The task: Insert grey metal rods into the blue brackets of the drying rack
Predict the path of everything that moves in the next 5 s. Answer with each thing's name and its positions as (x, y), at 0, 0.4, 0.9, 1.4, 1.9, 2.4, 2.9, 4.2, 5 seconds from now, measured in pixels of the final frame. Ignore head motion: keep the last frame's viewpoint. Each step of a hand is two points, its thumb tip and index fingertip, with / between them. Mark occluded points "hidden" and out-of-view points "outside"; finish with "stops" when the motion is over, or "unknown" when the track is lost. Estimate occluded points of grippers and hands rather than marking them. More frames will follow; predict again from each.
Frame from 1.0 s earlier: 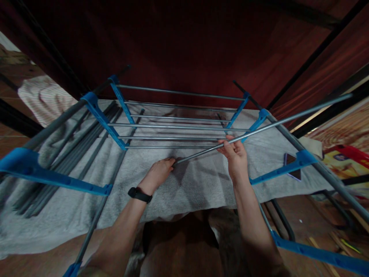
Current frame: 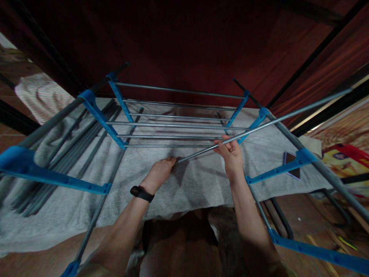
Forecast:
grey metal rod: (248, 133) (250, 132) (250, 128) (250, 123) (245, 119) (239, 110) (231, 107) (203, 92) (149, 145)
left hand: (170, 167)/(176, 163) (174, 168)/(176, 165) (179, 170)/(181, 168) (181, 171)/(184, 171) (183, 172)/(185, 172) (185, 173)/(185, 174) (185, 173)/(189, 171) (176, 144)/(172, 133) (171, 145)/(171, 129)
right hand: (220, 142)/(224, 138) (220, 142)/(223, 138) (219, 143)/(221, 139) (213, 145)/(215, 140) (206, 148)/(207, 143) (196, 155)/(197, 148) (190, 159)/(191, 152) (210, 155)/(206, 150) (228, 155)/(220, 150)

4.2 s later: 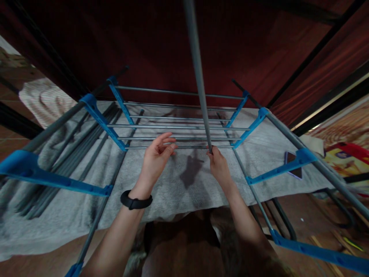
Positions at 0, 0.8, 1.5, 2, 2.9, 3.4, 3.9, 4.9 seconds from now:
grey metal rod: (202, 94) (149, 147) (171, 149) (180, 147) (183, 144) (189, 140) (192, 143) (197, 145)
left hand: (176, 146)/(172, 135) (171, 147)/(170, 131) (174, 149)/(174, 146) (163, 148)/(161, 147) (133, 144)/(134, 142) (118, 149)/(113, 141) (126, 145)/(122, 143) (144, 151)/(145, 147)
right hand: (210, 155)/(206, 151) (228, 156)/(220, 151) (237, 152)/(237, 147) (244, 147)/(259, 144) (244, 142)/(247, 146) (245, 132)/(246, 137) (243, 137)/(245, 138) (248, 141)/(249, 144)

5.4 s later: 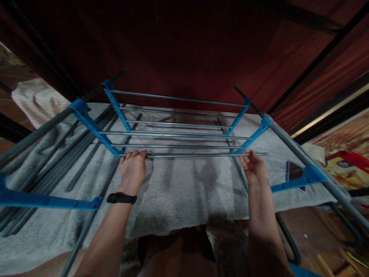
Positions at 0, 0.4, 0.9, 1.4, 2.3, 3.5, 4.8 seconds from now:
grey metal rod: (197, 155) (199, 156) (202, 157) (203, 158) (193, 157) (186, 154) (188, 143)
left hand: (146, 160)/(148, 160) (145, 160)/(150, 160) (151, 161)/(156, 161) (156, 163)/(162, 162) (166, 162)/(169, 157) (166, 158)/(164, 156) (162, 153)/(162, 149)
right hand: (252, 154)/(252, 153) (252, 153)/(252, 152) (251, 153)/(250, 153) (251, 153)/(250, 153) (243, 151)/(244, 152) (244, 148)/(245, 149) (244, 134)/(245, 135)

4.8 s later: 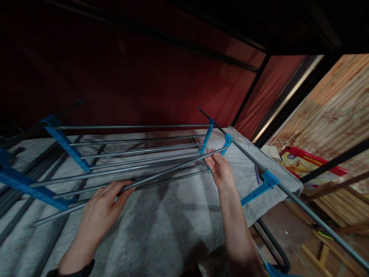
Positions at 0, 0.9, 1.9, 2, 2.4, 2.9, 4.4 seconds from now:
grey metal rod: (161, 173) (163, 169) (155, 163) (155, 162) (155, 160) (148, 158) (144, 151)
left hand: (131, 191)/(131, 186) (135, 187)/(134, 181) (127, 177)/(128, 167) (127, 177)/(127, 165) (126, 173)/(129, 162) (124, 168)/(129, 159) (112, 162)/(126, 149)
right hand: (213, 153)/(215, 153) (210, 150)/(209, 149) (222, 152)/(229, 148) (222, 153)/(230, 147) (221, 154)/(228, 145) (217, 156)/(227, 147) (182, 155)/(181, 151)

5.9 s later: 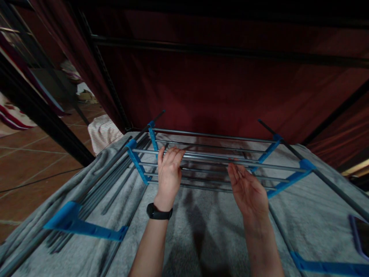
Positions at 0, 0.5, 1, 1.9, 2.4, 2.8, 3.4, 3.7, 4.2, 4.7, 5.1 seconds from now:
grey metal rod: (208, 158) (208, 158) (211, 159) (215, 161) stops
left hand: (176, 163)/(187, 152) (176, 164)/(187, 153) (158, 164)/(155, 159) (137, 154)/(135, 151) (138, 154)/(136, 151) (138, 154)/(135, 149) (137, 155)/(135, 151) (138, 154)/(135, 150) (138, 155)/(136, 151) stops
right hand: (245, 172)/(244, 166) (245, 171)/(243, 165) (235, 170)/(238, 168) (227, 164)/(231, 167) stops

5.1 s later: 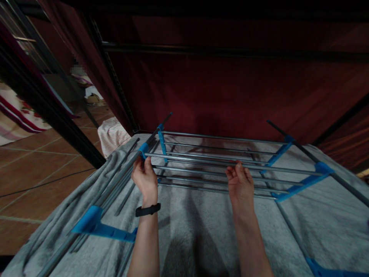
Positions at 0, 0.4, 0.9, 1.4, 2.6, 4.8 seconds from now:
grey metal rod: (225, 163) (224, 163) (228, 164) (238, 161) stops
grey and blue drying rack: (216, 181) (216, 180) (214, 180) (212, 177) (218, 179) (209, 167)
left hand: (149, 158)/(147, 156) (149, 158)/(148, 155) (150, 160)/(147, 154) (152, 163)/(151, 162) (153, 162)/(152, 163) unknown
right hand: (238, 165)/(240, 170) (237, 166)/(239, 168) (235, 166)/(236, 167) (251, 176)/(249, 172) (291, 189)/(297, 187) (277, 184)/(288, 176)

